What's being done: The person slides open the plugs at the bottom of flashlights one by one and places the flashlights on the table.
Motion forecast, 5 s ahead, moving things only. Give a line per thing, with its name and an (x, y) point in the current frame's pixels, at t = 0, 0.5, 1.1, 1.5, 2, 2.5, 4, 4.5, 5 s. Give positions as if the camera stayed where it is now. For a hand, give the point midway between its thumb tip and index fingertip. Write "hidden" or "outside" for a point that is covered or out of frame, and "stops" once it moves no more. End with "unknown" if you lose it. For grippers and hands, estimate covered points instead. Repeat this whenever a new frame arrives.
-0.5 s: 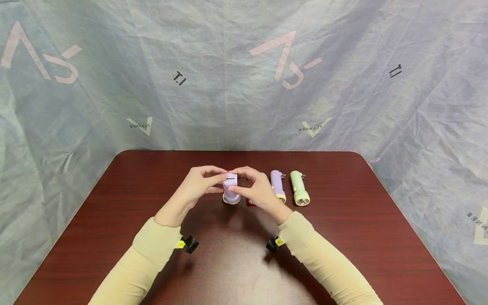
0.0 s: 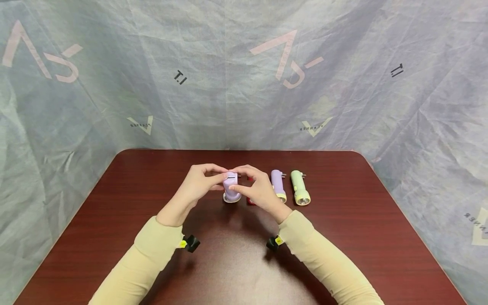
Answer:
right hand: (230, 180) (230, 181) (230, 183) (230, 183) (234, 178) (237, 173) (236, 180) (236, 180) (236, 176)

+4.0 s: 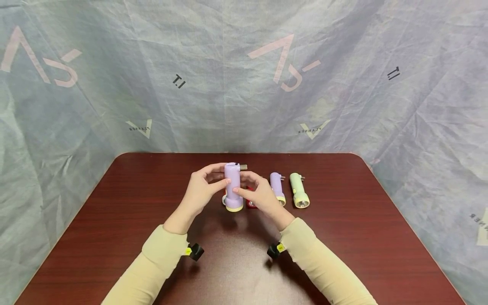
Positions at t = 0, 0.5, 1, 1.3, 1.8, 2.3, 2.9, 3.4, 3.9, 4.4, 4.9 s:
purple flashlight with yellow rim: (233, 187) (233, 186) (233, 182) (232, 182) (231, 181) (225, 178) (216, 175) (209, 174) (205, 175) (204, 182) (204, 185)
left hand: (230, 173) (229, 173) (228, 178) (229, 183) (228, 185) (221, 181) (212, 178) (206, 178) (201, 178) (200, 184) (202, 186)
right hand: (235, 183) (234, 182) (234, 178) (235, 177) (234, 176) (230, 177) (222, 184) (214, 181) (209, 180) (207, 187) (207, 190)

